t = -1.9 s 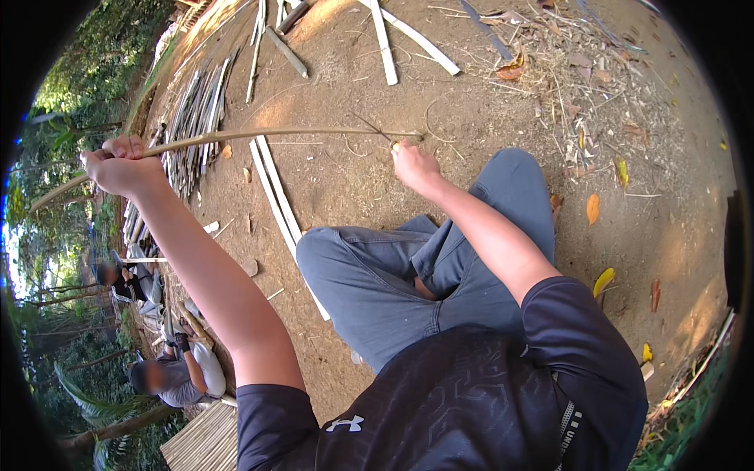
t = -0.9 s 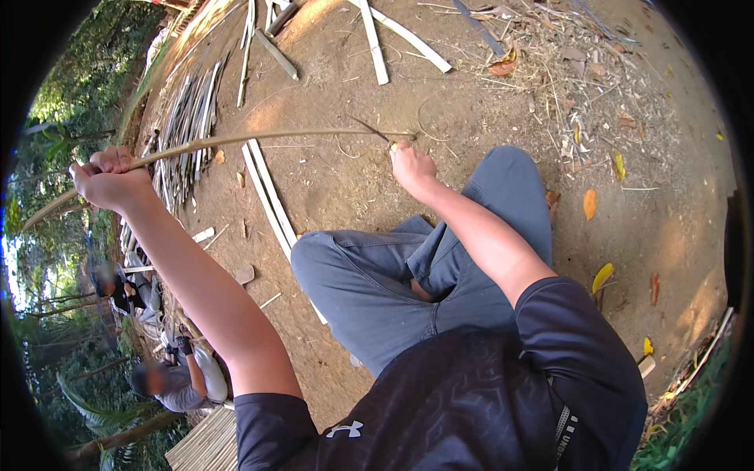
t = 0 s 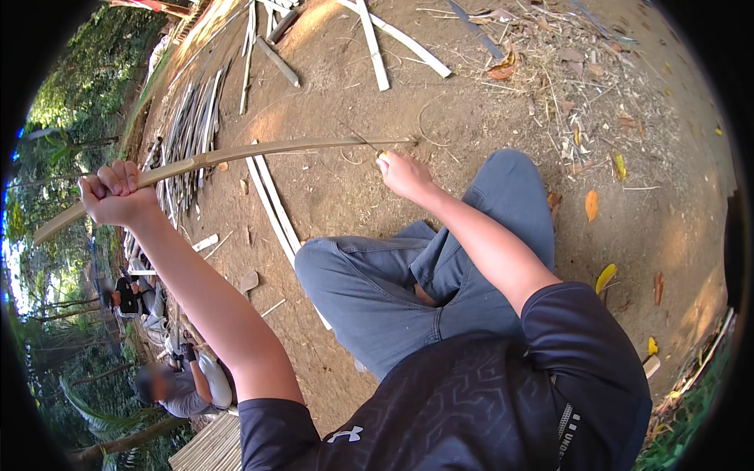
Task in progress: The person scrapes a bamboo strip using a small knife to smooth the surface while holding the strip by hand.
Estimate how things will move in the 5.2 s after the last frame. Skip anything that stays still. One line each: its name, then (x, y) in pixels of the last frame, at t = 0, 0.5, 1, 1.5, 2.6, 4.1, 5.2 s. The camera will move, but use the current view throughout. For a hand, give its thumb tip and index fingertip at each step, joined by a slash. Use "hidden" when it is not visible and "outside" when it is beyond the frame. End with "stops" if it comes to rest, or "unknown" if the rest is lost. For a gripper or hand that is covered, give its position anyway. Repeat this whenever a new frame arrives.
long thin bamboo strip: (226, 154) (235, 143) (235, 136) (235, 153) (241, 150) (242, 147) (244, 153)
small knife with yellow handle: (371, 146) (381, 143) (411, 145) (406, 150) (389, 137) (395, 136) (398, 141)
left hand: (84, 177)/(102, 191) (85, 169)/(102, 183) (86, 167)/(101, 183) (88, 183)/(103, 196) (85, 188)/(106, 175) (84, 178)/(102, 178) (83, 181)/(101, 184)
right hand: (387, 160)/(397, 162) (391, 154)/(401, 157) (413, 157)/(420, 158) (410, 159)/(416, 163) (386, 150)/(396, 153) (394, 147)/(402, 153) (406, 154)/(411, 160)

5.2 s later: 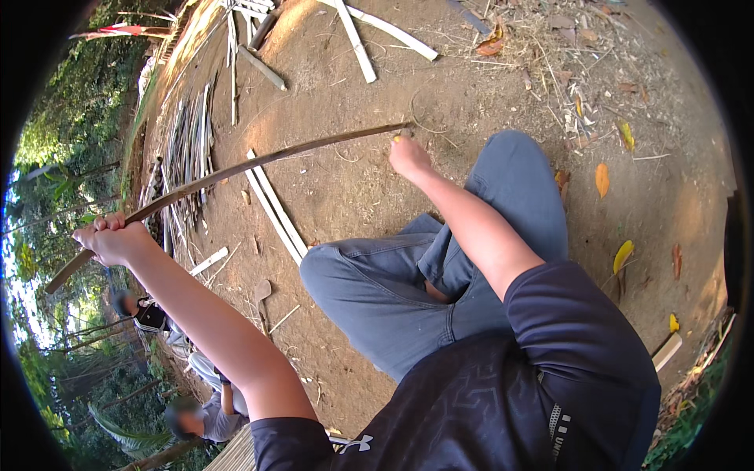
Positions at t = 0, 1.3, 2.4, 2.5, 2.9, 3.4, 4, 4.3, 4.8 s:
long thin bamboo strip: (232, 171) (220, 179) (163, 224) (166, 219) stops
small knife with yellow handle: (394, 133) (404, 131) (296, 145) (312, 135) (298, 143) (302, 156) (332, 153) (337, 156) (343, 146)
left hand: (79, 226)/(96, 226) (90, 235)/(101, 232) (72, 231)/(97, 232) (69, 227)/(94, 227) (75, 233)/(102, 229) (80, 244)/(104, 240) (88, 246)/(109, 246) (89, 248)/(113, 251) (86, 245)/(112, 253)
right hand: (404, 145)/(410, 150) (402, 141)/(409, 147) (319, 162)/(342, 159) (330, 159)/(352, 156) (323, 161)/(344, 158) (323, 170)/(345, 164) (337, 170)/(359, 163) (339, 171)/(361, 166) (353, 166)/(370, 164)

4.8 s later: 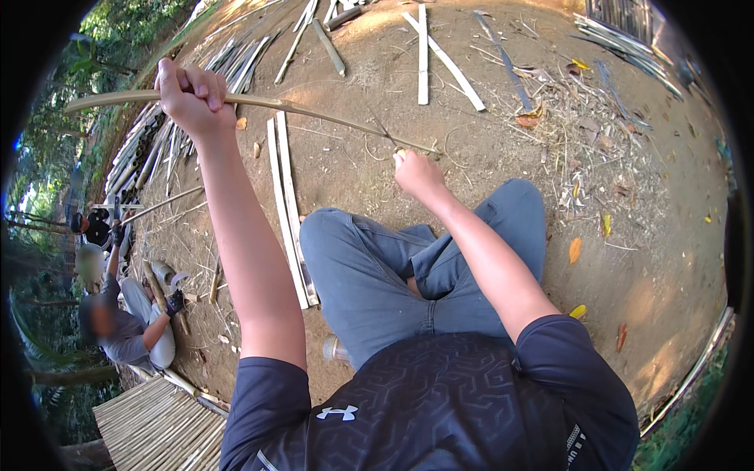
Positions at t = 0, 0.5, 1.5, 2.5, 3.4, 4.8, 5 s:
long thin bamboo strip: (259, 101) (256, 111) (254, 127) (258, 120) (261, 113) (275, 117) (272, 119)
small knife with yellow handle: (391, 140) (373, 139) (357, 140) (372, 140) (382, 142) (428, 153) (424, 154)
left hand: (162, 66)/(182, 91) (154, 83)/(173, 99) (151, 107)/(167, 119) (151, 97)/(166, 110) (154, 87)/(175, 101) (154, 94)/(171, 107) (151, 96)/(169, 109)
right hand: (393, 157)/(403, 164) (378, 159)/(389, 165) (378, 156)/(391, 158) (389, 155)/(399, 156) (394, 158)/(403, 157) (434, 171)/(437, 168) (430, 167)/(434, 167)

